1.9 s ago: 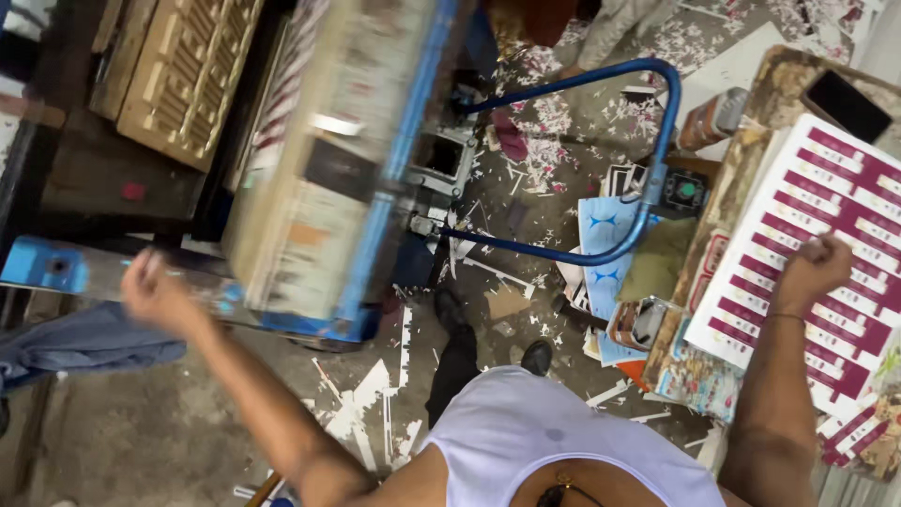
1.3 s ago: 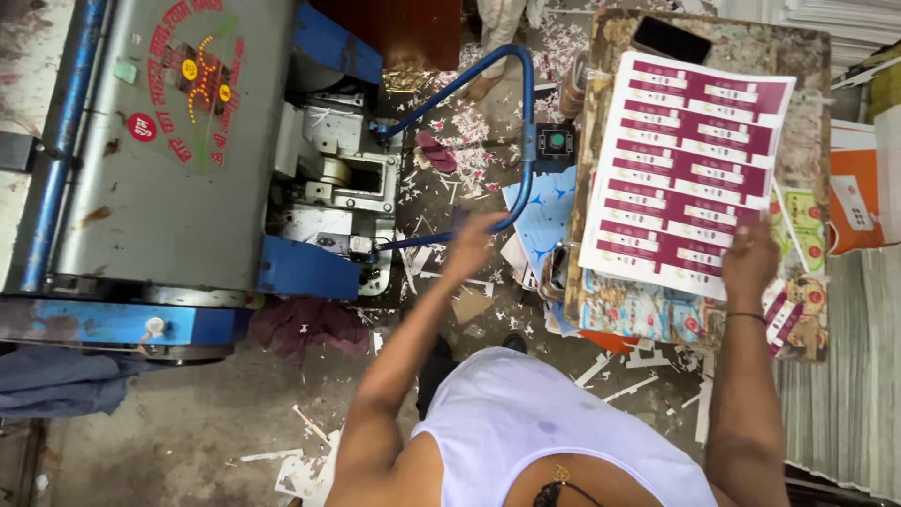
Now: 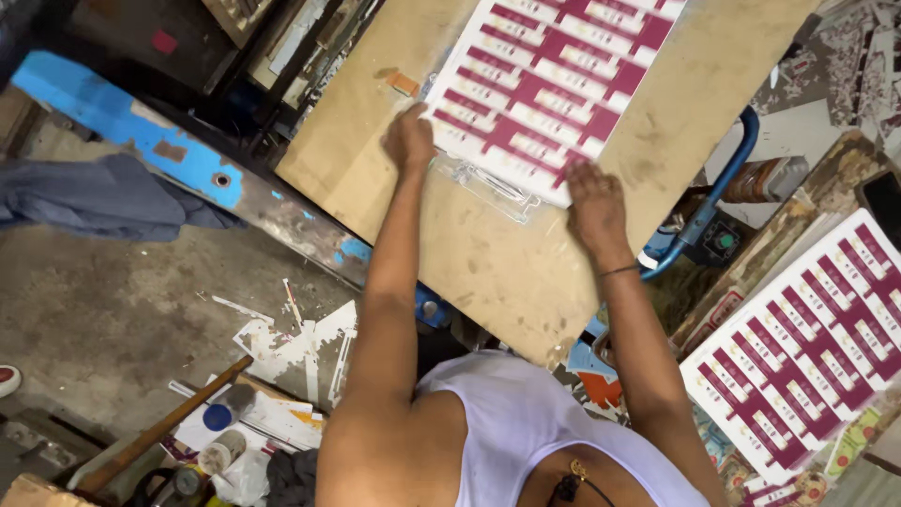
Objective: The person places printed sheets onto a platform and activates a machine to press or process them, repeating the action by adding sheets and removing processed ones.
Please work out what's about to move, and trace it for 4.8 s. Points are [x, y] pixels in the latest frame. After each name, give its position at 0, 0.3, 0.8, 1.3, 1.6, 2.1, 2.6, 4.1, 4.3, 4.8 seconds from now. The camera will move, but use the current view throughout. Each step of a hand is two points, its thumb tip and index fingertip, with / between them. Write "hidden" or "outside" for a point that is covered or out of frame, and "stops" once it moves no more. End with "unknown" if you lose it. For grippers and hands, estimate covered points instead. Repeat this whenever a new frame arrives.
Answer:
maroon and white printed sheet: [549, 77] [457, 81] [457, 81] [457, 81] [457, 81] [457, 81] hidden hidden hidden hidden
maroon and white printed sheet: [805, 345] [805, 345] [865, 377] [884, 433] [895, 443] [861, 356] [542, 113] hidden hidden hidden
maroon and white printed sheet: hidden hidden hidden hidden hidden [821, 387] [821, 387] [861, 377] outside [652, 167]
left hand: [424, 125]/[425, 110] [351, 94]/[342, 82] [272, 212]/[265, 199] [692, 402]/[698, 368] [749, 440]/[753, 410] [635, 351]/[660, 329] [408, 148]/[407, 136] [788, 487]/[792, 476] outside [498, 198]/[506, 180]
right hand: [582, 207]/[572, 175] [680, 230]/[683, 228] [764, 354]/[782, 341] outside [724, 484]/[778, 482] [752, 412]/[837, 448] [607, 256]/[603, 240] [762, 506]/outside outside [655, 298]/[650, 260]

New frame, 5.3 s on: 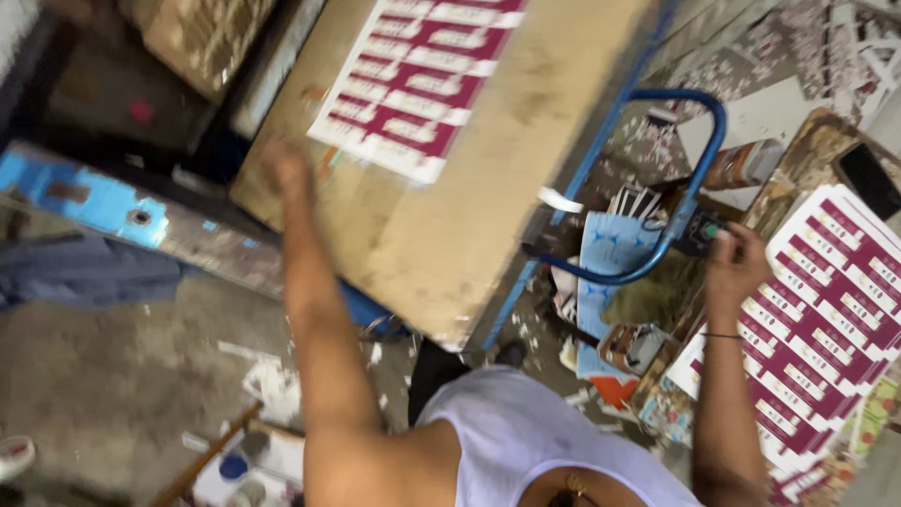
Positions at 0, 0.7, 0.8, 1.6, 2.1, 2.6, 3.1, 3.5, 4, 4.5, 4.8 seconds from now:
maroon and white printed sheet: [802, 317] [826, 374] [837, 376] outside [522, 103] [383, 65] hidden hidden hidden hidden hidden
maroon and white printed sheet: hidden hidden hidden [785, 326] [785, 326] [785, 326] [810, 356] [814, 334] [893, 487] [555, 113] [467, 90]
left hand: [281, 128]/[278, 118] [551, 315]/[567, 301] [634, 348]/[652, 330] outside [399, 164]/[404, 145] [245, 193]/[237, 181] [529, 316]/[540, 297] [673, 353]/[678, 321] outside [427, 177]/[428, 157] [346, 138]/[337, 124]
right hand: [724, 232]/[730, 225] [847, 456]/[862, 437] [880, 481]/outside [777, 492]/[847, 498] [565, 234]/[551, 204] [642, 334]/[644, 324] [675, 428]/[668, 415] [702, 413]/[747, 397] [791, 494]/[856, 494] [595, 249]/[585, 216] [608, 243]/[610, 233]

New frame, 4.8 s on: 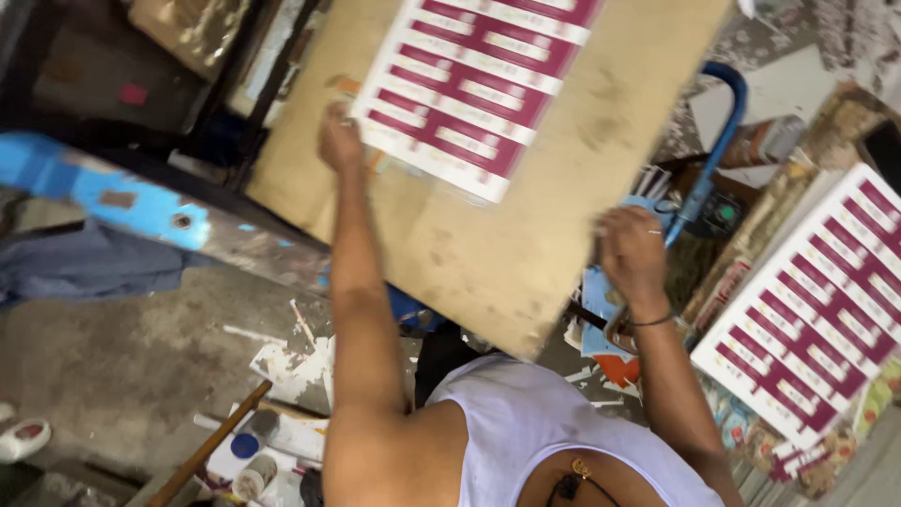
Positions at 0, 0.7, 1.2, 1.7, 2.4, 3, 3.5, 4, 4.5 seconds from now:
maroon and white printed sheet: [814, 303] [832, 315] [848, 379] outside [519, 99] hidden hidden hidden [540, 147]
maroon and white printed sheet: hidden hidden hidden [840, 333] [840, 333] [840, 333] outside outside [739, 216]
left hand: [348, 122]/[339, 108] [441, 286]/[452, 266] [736, 412]/[753, 382] outside [387, 151]/[385, 137] [403, 293]/[411, 274] [746, 399]/[761, 372] outside [534, 245]/[546, 218]
right hand: [610, 232]/[612, 223] [797, 358]/[817, 344] [726, 454]/[773, 445] [795, 485]/[850, 479] [579, 251]/[571, 225] [621, 420]/[616, 408] [831, 463]/[891, 474] [798, 478]/[842, 472] [715, 341]/[708, 306]

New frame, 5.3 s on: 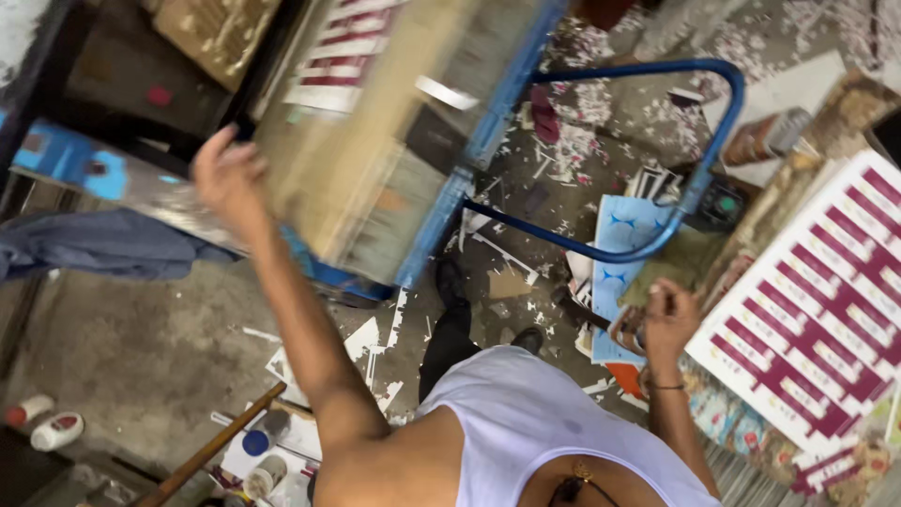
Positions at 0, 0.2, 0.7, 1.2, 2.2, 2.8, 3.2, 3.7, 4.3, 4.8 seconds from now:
maroon and white printed sheet: [809, 296] [809, 296] [899, 336] outside [465, 68] hidden hidden hidden hidden hidden
maroon and white printed sheet: hidden hidden hidden [811, 276] [811, 276] [841, 334] [873, 321] [900, 320] [647, 110] [484, 77]
left hand: [237, 162]/[228, 139] [285, 243]/[286, 224] [696, 337]/[713, 310] [822, 429]/[890, 432] [347, 110]/[336, 96] [433, 235]/[445, 217] [718, 352]/[718, 320] [813, 438]/[878, 421] [499, 168]/[503, 145] [357, 127]/[344, 118]
right hand: [654, 289]/[658, 281] [608, 347]/[601, 331] [806, 397]/[839, 394] [771, 417]/[819, 413] [617, 202]/[615, 200] [779, 320]/[792, 308] [870, 430]/outside [802, 430]/[844, 423] [658, 232]/[650, 207] [681, 257]/[679, 251]

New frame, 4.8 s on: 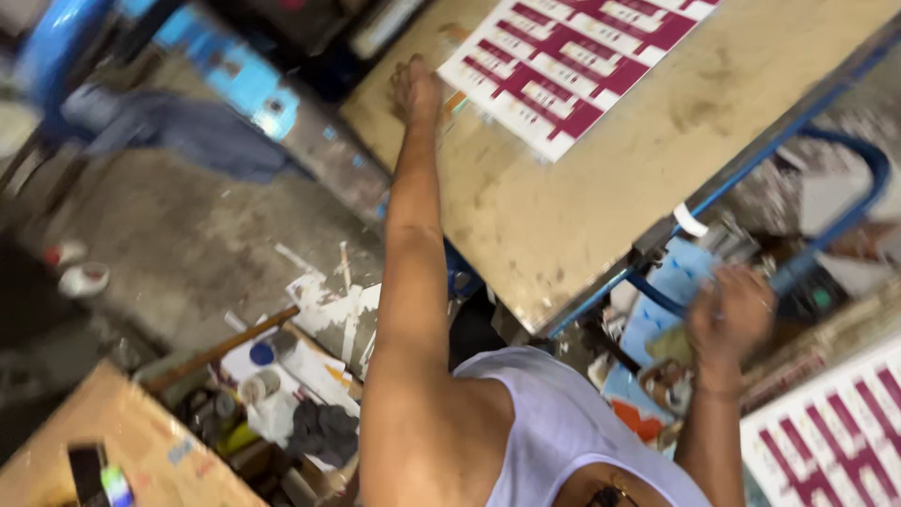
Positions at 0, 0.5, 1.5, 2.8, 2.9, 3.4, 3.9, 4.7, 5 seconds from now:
maroon and white printed sheet: [838, 437] [838, 437] [815, 475] hidden hidden hidden hidden hidden hidden
maroon and white printed sheet: hidden hidden outside outside outside outside outside [674, 64] [586, 83]
left hand: [431, 66]/[422, 54] [510, 244]/[528, 236] outside [455, 189]/[469, 176] [535, 230]/[554, 222] [763, 449]/[758, 399] outside [506, 108]/[506, 92] [439, 71]/[443, 62]
right hand: [706, 283]/[707, 276] [610, 426]/[606, 408] outside [672, 388]/[668, 368] [649, 416]/[640, 395] outside outside [685, 216]/[680, 185] [758, 309]/[765, 302]

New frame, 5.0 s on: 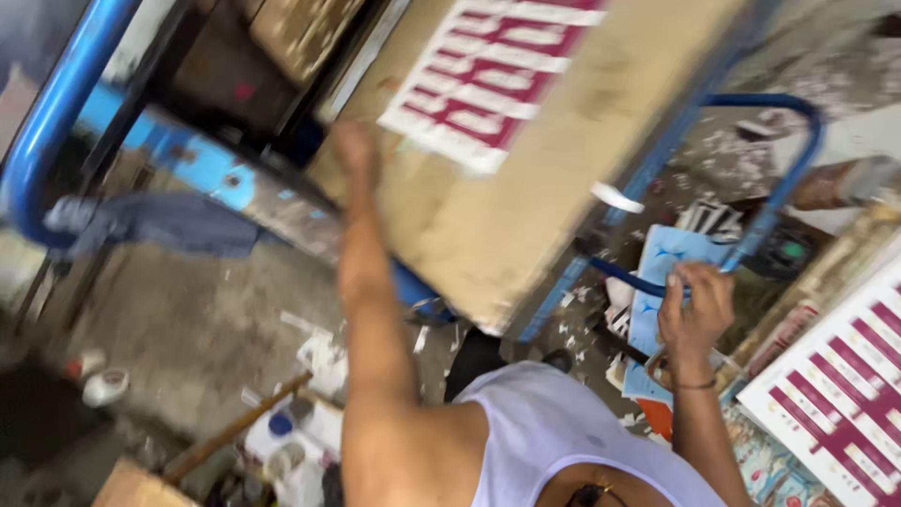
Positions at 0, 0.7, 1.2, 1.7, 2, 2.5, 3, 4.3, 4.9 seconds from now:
maroon and white printed sheet: [838, 394] outside outside outside [630, 117] [520, 114] [520, 114] [520, 114] hidden
maroon and white printed sheet: hidden hidden hidden [875, 371] [875, 371] [875, 371] [885, 422] [815, 218] [523, 88]
left hand: [347, 104]/[350, 94] [686, 411]/[712, 393] [795, 430]/[814, 393] [649, 356]/[690, 339] [486, 154]/[492, 137] [357, 131]/[359, 124] [510, 284]/[518, 269] [592, 255]/[614, 228] [411, 133]/[411, 123]
right hand: [674, 276]/[678, 268] [789, 456]/[786, 439] [747, 473]/[799, 465] [791, 448]/[859, 441] [643, 245]/[632, 213] [789, 284]/[798, 276] [848, 448]/[847, 435] [785, 350]/[817, 342] [660, 284]/[663, 266]

